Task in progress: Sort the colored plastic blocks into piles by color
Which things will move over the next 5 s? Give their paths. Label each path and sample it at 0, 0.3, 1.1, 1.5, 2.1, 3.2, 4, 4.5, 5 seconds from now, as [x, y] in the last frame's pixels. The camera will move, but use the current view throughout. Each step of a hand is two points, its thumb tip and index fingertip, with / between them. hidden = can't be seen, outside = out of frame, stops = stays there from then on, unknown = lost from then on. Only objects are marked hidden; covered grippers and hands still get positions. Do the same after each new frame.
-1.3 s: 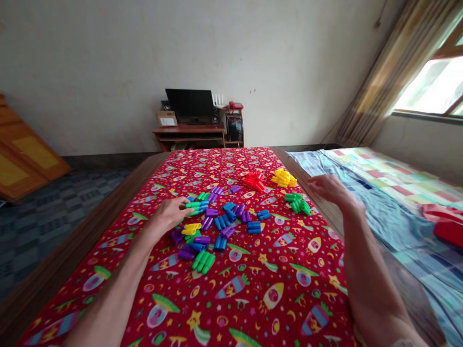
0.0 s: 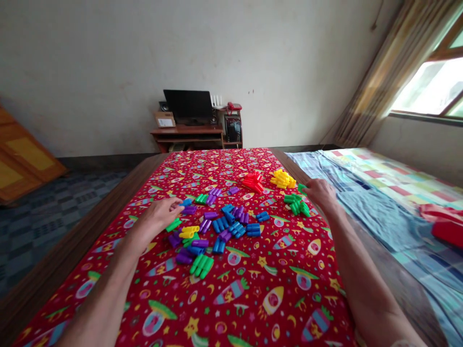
green plastic block: [302, 188] [302, 198] hidden hidden hidden hidden hidden hidden hidden
green plastic block: [174, 226] [175, 228] [197, 210] [234, 220] [297, 199] hidden hidden hidden hidden
green plastic block: [202, 199] [202, 199] [202, 199] [202, 199] [202, 199] [218, 194] hidden hidden hidden
green plastic block: [190, 240] [190, 240] [190, 240] [190, 240] [190, 240] [190, 240] [190, 240] [190, 240] [197, 231]
yellow plastic block: [189, 232] [189, 232] [189, 232] [189, 232] [189, 232] [189, 232] [190, 232] [191, 232] [200, 216]
left hand: [182, 209]/[183, 206] [180, 220]/[180, 218] [204, 216]/[201, 208] [235, 224]/[230, 217] [204, 205]/[206, 205] [215, 201]/[215, 193] [229, 200]/[233, 199] [186, 234]/[185, 232] [195, 233]/[195, 226]
right hand: [304, 189]/[305, 190] [301, 194]/[306, 197] [263, 197]/[260, 197] [239, 225]/[233, 225] [298, 197]/[294, 197] [244, 211]/[238, 200] [283, 204]/[288, 204] [276, 192]/[282, 198] [269, 200]/[273, 206]

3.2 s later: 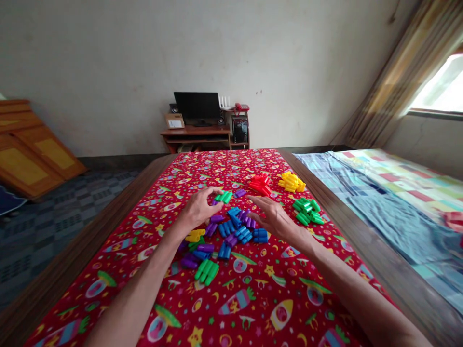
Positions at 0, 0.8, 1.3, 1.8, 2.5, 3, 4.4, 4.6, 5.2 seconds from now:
green plastic block: [197, 243] [197, 243] [197, 243] [203, 234] [233, 235] [249, 256] hidden hidden hidden
wide green plastic block: [207, 272] [207, 272] [207, 272] [207, 272] [207, 272] [207, 272] [231, 233] [237, 235] [297, 208]
yellow plastic block: [195, 235] [196, 235] [197, 235] [206, 218] [211, 219] stops
left hand: [221, 204]/[222, 196] [235, 204]/[239, 203] [191, 236]/[191, 235] [201, 236]/[201, 229] [231, 244]/[232, 237] [212, 237]/[214, 237] [231, 232]/[230, 231] [239, 242]/[238, 232] [208, 224]/[213, 215]
right hand: [251, 216]/[245, 204] [291, 208]/[297, 209] [285, 196]/[291, 203] [277, 205]/[281, 211] [243, 234]/[243, 237] [249, 262]/[241, 255] [262, 221]/[261, 219] [240, 240]/[239, 235] [304, 210]/[302, 208]

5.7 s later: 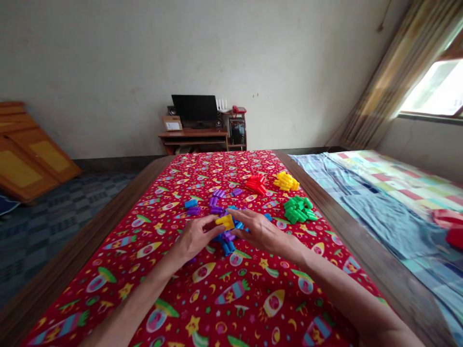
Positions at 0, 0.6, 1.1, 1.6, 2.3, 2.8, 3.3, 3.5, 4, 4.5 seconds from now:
yellow plastic block: [225, 223] [273, 172] hidden hidden hidden hidden hidden hidden hidden hidden
blue plastic block: [191, 203] [191, 203] [191, 203] [191, 203] [190, 204] [189, 203] [202, 211] [204, 214] stops
purple plastic block: [194, 211] [194, 211] [194, 211] [194, 211] [193, 211] [193, 211] [196, 229] [196, 228] hidden hidden
purple plastic block: [217, 197] [217, 197] [217, 197] [217, 197] [217, 197] [208, 200] hidden hidden hidden hidden
purple plastic block: hidden hidden hidden hidden hidden hidden [224, 229] [224, 233] [258, 230] [261, 223]
left hand: [224, 225]/[222, 225] [214, 217]/[219, 220] [205, 213]/[210, 217] [218, 225]/[222, 214] [187, 214]/[189, 202] [184, 212]/[187, 202] [195, 216]/[202, 211] [200, 220]/[204, 216] [197, 219]/[198, 218] [221, 237]/[223, 232]
right hand: [234, 232]/[226, 216] [272, 173]/[276, 172] [272, 174]/[273, 177] [251, 216]/[247, 204] [227, 194]/[226, 189] [207, 191]/[206, 194] [215, 219]/[211, 213] [219, 245]/[213, 234] [242, 221]/[241, 220] [260, 222]/[257, 221]

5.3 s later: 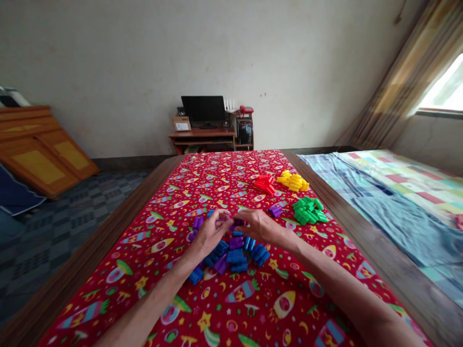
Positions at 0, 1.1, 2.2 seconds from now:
purple plastic block: [237, 222] [264, 209] hidden
purple plastic block: hidden [235, 225] [259, 206]
left hand: [232, 221]/[228, 216] [219, 230]/[225, 226] [220, 230]/[221, 223]
right hand: [237, 229]/[233, 225] [238, 226]/[236, 225] [259, 199]/[256, 203]

